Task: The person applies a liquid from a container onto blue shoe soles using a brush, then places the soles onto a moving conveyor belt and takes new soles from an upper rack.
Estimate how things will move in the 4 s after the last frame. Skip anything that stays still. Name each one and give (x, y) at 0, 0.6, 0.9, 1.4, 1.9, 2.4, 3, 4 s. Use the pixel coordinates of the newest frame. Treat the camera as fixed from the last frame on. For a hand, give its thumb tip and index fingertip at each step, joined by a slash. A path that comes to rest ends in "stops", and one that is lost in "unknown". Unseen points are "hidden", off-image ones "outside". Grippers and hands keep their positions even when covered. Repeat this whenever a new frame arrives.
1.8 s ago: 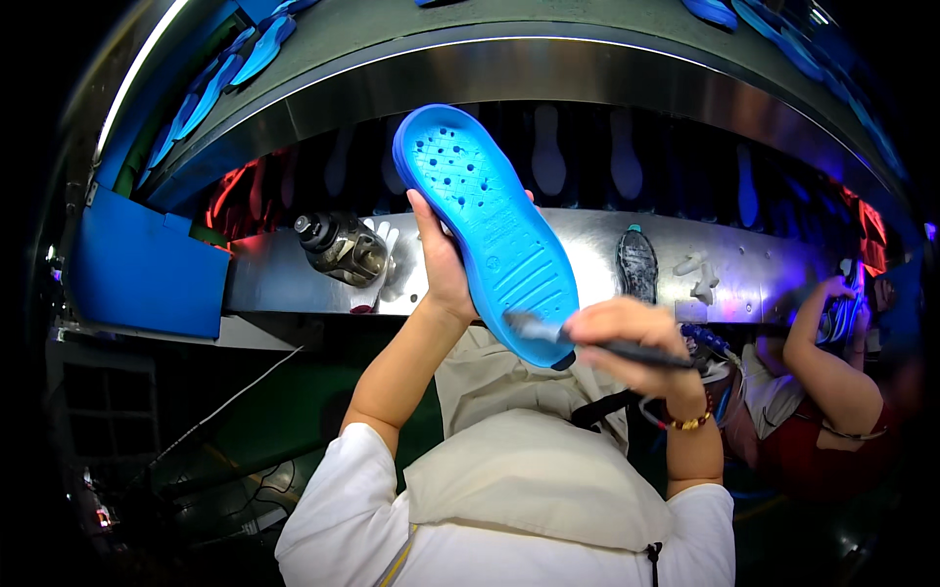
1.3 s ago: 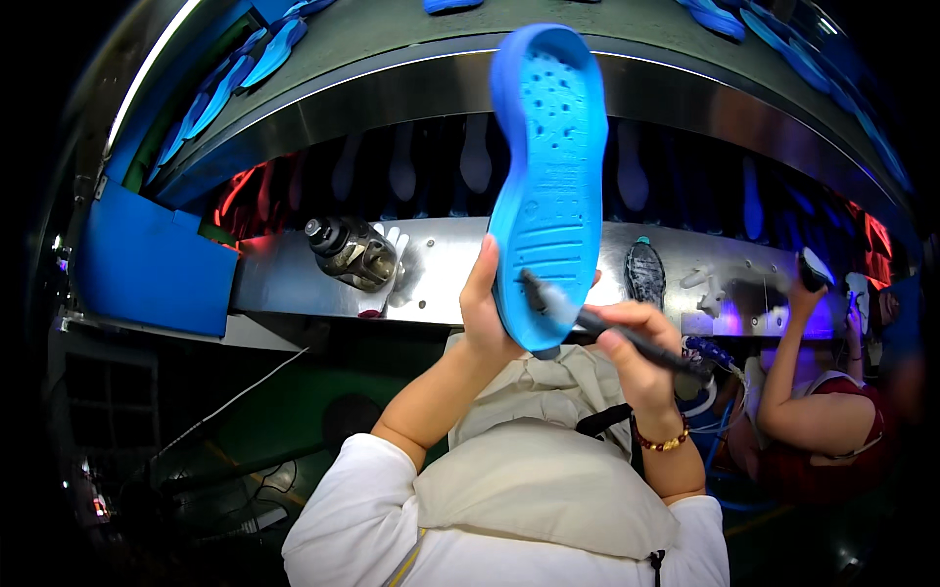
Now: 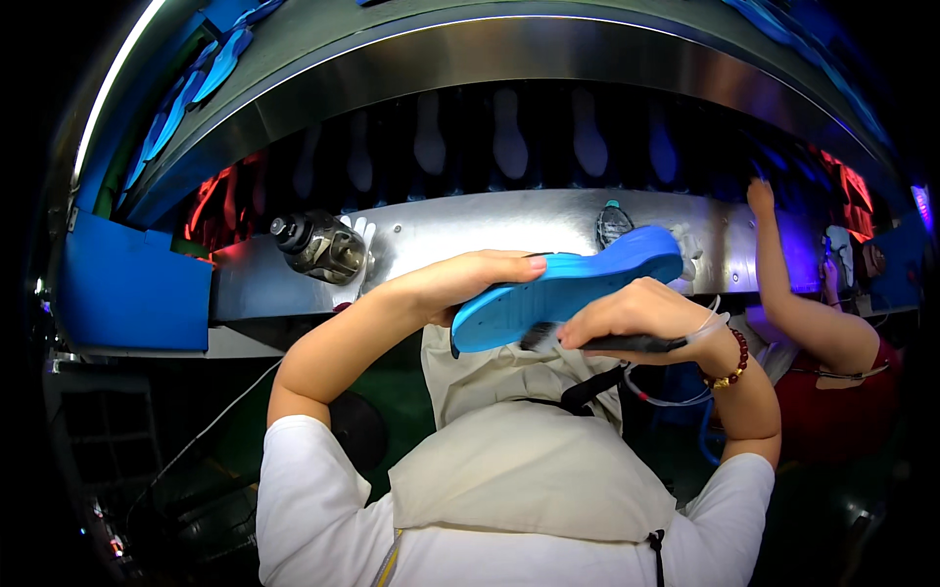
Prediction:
black-handled glue brush: (605, 340) (634, 291) (588, 279) (636, 215) (686, 269) (675, 279) (676, 262) (611, 294)
blue shoe sole: (566, 288) (535, 269) (557, 235) (554, 246) (324, 35) (267, 26) stops
blue shoe sole: outside outside outside outside outside outside (374, 90) (526, 252)
left hand: (545, 260)/(550, 277) (505, 243)/(522, 259) (501, 221)/(541, 233) (504, 232)/(552, 248) (259, 84)/(319, 38) (387, 3)/outside (345, 178)/(357, 150) (453, 216)/(544, 209)
right hand: (599, 352)/(579, 341) (625, 306)/(612, 286) (572, 287)/(557, 276) (620, 203)/(623, 190) (705, 273)/(690, 253) (671, 285)/(673, 258) (677, 260)/(673, 243) (589, 302)/(581, 286)

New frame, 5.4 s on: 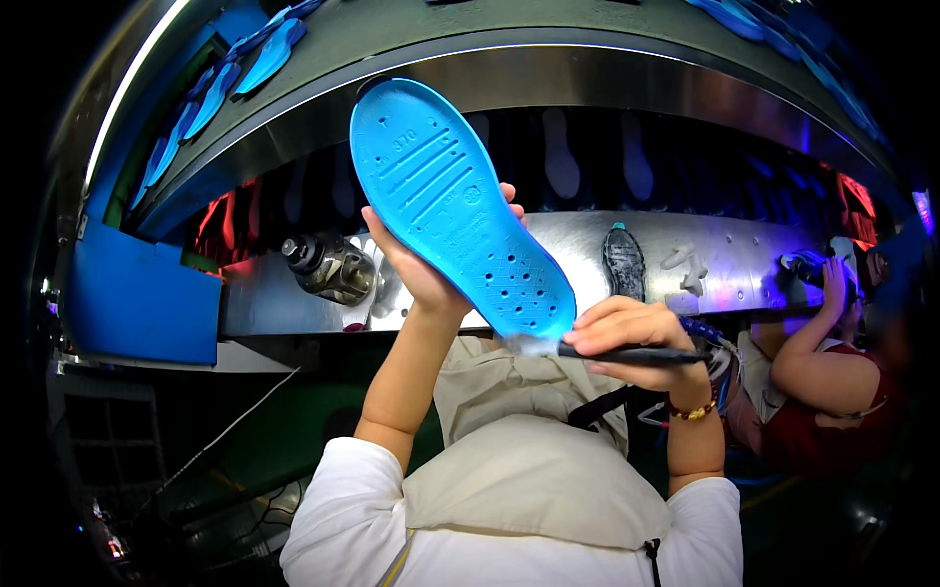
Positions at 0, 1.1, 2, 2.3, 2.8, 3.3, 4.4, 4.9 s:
black-handled glue brush: (605, 354) (615, 373) (645, 355) (621, 286) (612, 298) (616, 328) (614, 347) (640, 342)
blue shoe sole: (460, 214) (576, 306) (532, 287) (538, 270) (529, 270) (492, 224) (574, 177) (591, 303)
left hand: (361, 213)/(475, 163) (523, 282)/(561, 292) (437, 236)/(484, 252) (469, 217)/(555, 221) (465, 218)/(548, 211) (406, 175)/(504, 155) (495, 188)/(557, 187) (570, 264)/(573, 294)
right hand: (593, 369)/(581, 347) (611, 388)/(591, 374) (632, 368)/(620, 348) (602, 293)/(594, 273) (584, 303)/(579, 281) (620, 346)/(608, 323) (592, 366)/(579, 345) (627, 358)/(611, 347)

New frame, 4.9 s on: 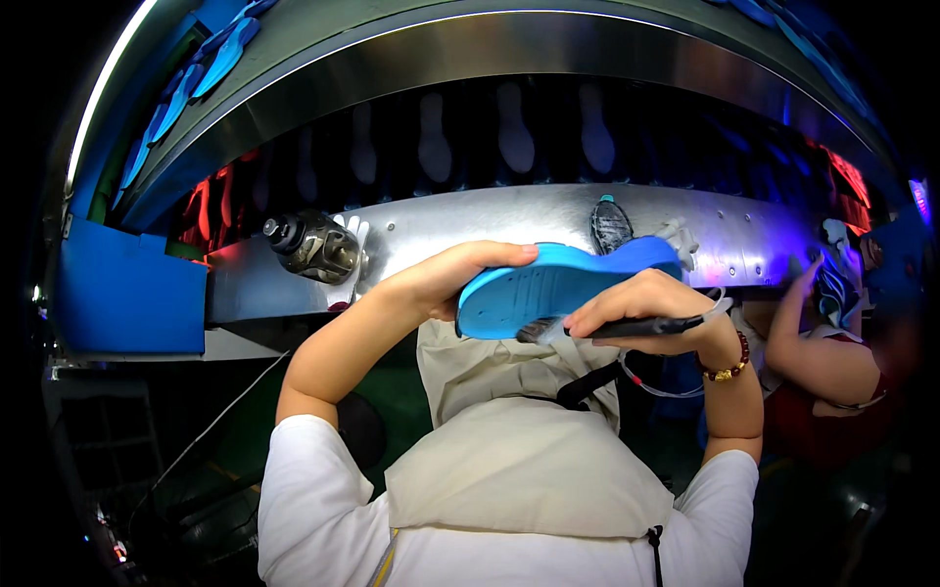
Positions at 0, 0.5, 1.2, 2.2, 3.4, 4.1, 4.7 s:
black-handled glue brush: (614, 327) (638, 276) (675, 265) (671, 273) (612, 201) (648, 258) (656, 271)
blue shoe sole: (566, 285) (550, 251) (414, 60) (289, 3) stops
blue shoe sole: outside outside outside outside (585, 247) (568, 241) (514, 161)
left hand: (539, 247)/(547, 275) (496, 224)/(533, 242) (306, 117)/(392, 85) outside (516, 223)/(592, 220) (486, 206)/(568, 196) (403, 169)/(526, 132)
right hand: (600, 344)/(583, 333) (623, 292)/(602, 264) (691, 267)/(667, 249) (681, 265)/(665, 254) (592, 205)/(593, 190) (623, 277)/(610, 255) (639, 285)/(634, 256)

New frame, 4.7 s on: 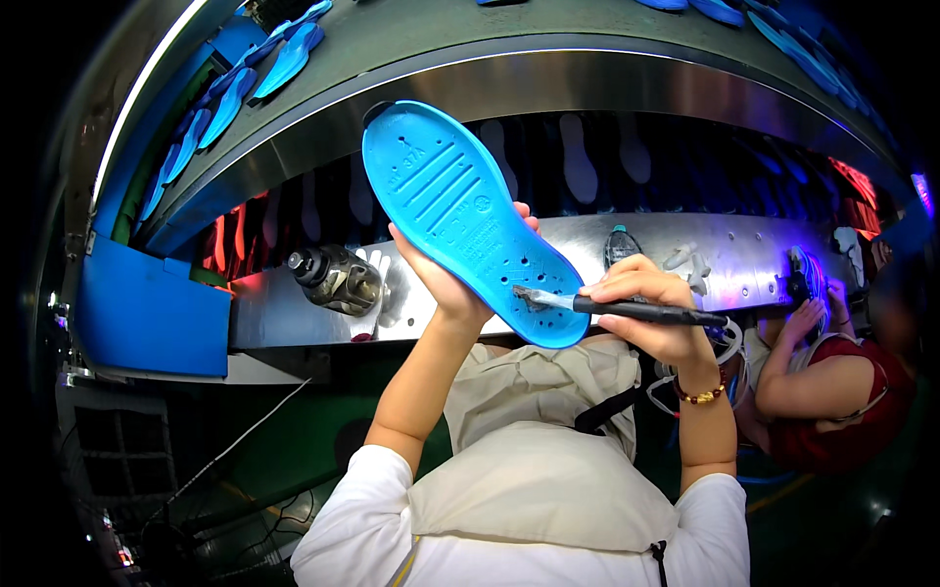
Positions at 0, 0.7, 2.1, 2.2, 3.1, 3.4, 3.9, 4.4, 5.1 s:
black-handled glue brush: (614, 308) (609, 346) (621, 310) (618, 291) (632, 345) (618, 313) (619, 318) (616, 355) (650, 338)
blue shoe sole: (470, 223) (594, 229) (521, 280) (543, 289) (495, 242) (538, 212) (542, 200) (578, 234) (572, 316)
left hand: (389, 224)/(495, 185) (494, 251)/(548, 229) (464, 230)/(546, 220) (480, 235)/(558, 229) (406, 203)/(509, 176) (464, 248)/(543, 218) (481, 230)/(534, 212) (510, 225)/(566, 234) (548, 292)/(562, 297)
right hand: (599, 322)/(592, 296) (605, 364)/(586, 340) (615, 319)/(607, 299) (596, 303)/(591, 283) (624, 363)/(613, 344) (611, 324)/(603, 301) (611, 330)/(605, 304) (602, 374)/(592, 350) (643, 354)/(626, 340)

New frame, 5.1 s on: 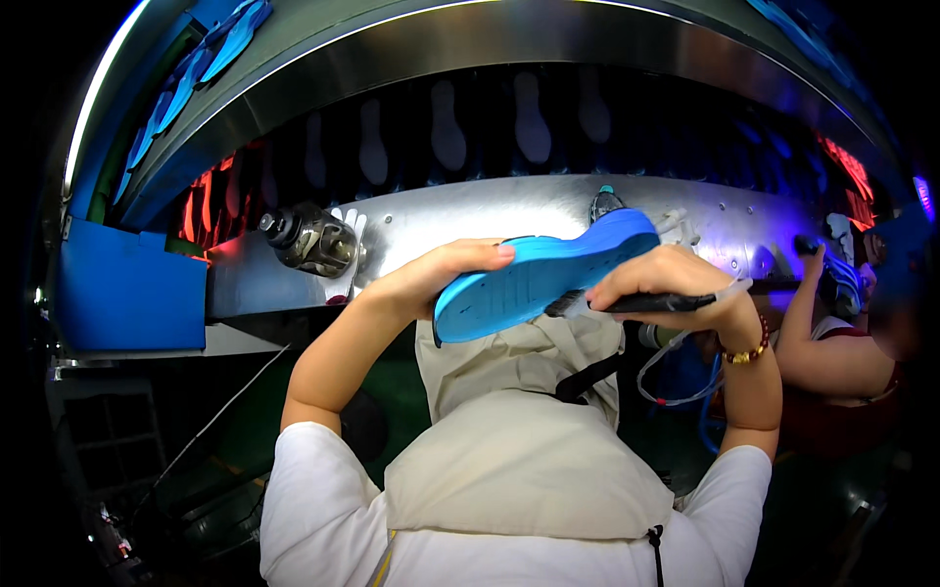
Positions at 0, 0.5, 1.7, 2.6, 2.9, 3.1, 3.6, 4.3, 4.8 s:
black-handled glue brush: (632, 302) (664, 202) (655, 270) (681, 264) (642, 257) (631, 224) (602, 321) (637, 291) (640, 338)
blue shoe sole: (546, 276) (548, 234) outside stops
blue shoe sole: hidden outside outside (495, 215) (565, 241) (562, 255) (516, 231) (529, 217) (478, 183)
left hand: (517, 249)/(536, 255) (489, 218)/(542, 225) outside (464, 214)/(509, 201) (504, 199)/(577, 209) (494, 212)/(591, 222) (451, 200)/(537, 197) (438, 196)/(566, 183) (376, 188)/(515, 139)
right hand: (623, 320)/(605, 304) (655, 192)/(655, 177) (666, 265)/(653, 255) (673, 251)/(658, 236) (625, 264)/(615, 241) (625, 226)/(621, 210) (586, 329)/(576, 315) (621, 310)/(613, 288) (619, 357)/(612, 334)

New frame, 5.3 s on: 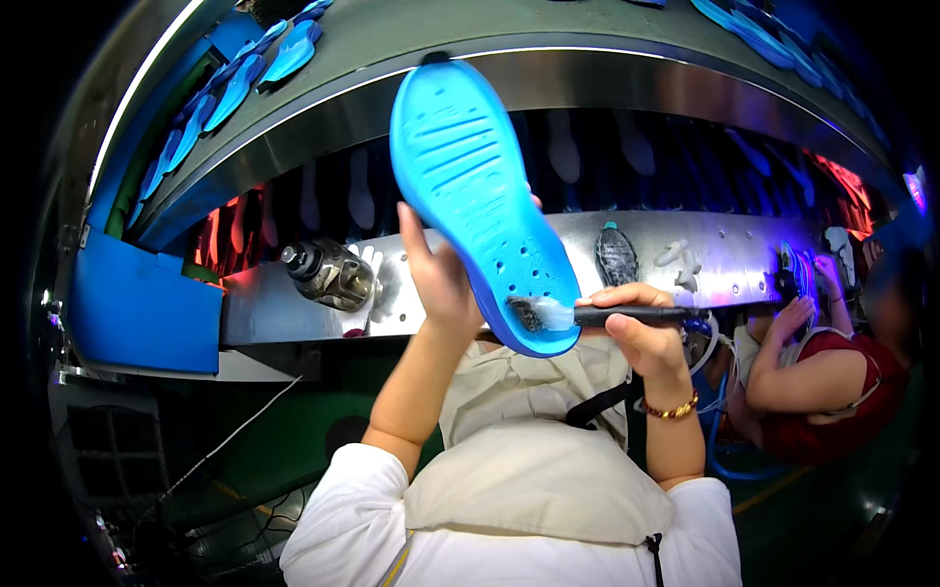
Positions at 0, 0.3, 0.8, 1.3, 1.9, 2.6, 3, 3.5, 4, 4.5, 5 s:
black-handled glue brush: (602, 316) (601, 357) (615, 367) (627, 328) (581, 354) (594, 379) (586, 309) (592, 303) (590, 332) (633, 325) (646, 231)
blue shoe sole: (482, 205) (568, 227) (578, 321) (548, 314) (515, 293) (473, 259) (518, 198) (522, 183) (575, 259) (559, 310) (552, 269)
left hand: (393, 205)/(499, 174) (486, 269)/(543, 248) (531, 295)/(564, 310) (475, 281)/(523, 287) (446, 242)/(535, 239) (374, 224)/(483, 191) (458, 240)/(525, 221) (455, 215)/(512, 201) (513, 230)/(553, 247) (524, 272)/(537, 297) (501, 256)/(544, 265)
right hand: (606, 323)/(592, 303) (591, 371)/(576, 346) (606, 387)/(587, 372) (621, 347)/(607, 325) (559, 349)/(552, 337) (578, 394)/(562, 370) (589, 319)/(578, 300) (589, 303)/(581, 279) (577, 351)/(563, 333) (618, 337)/(602, 323) (637, 233)/(632, 226)

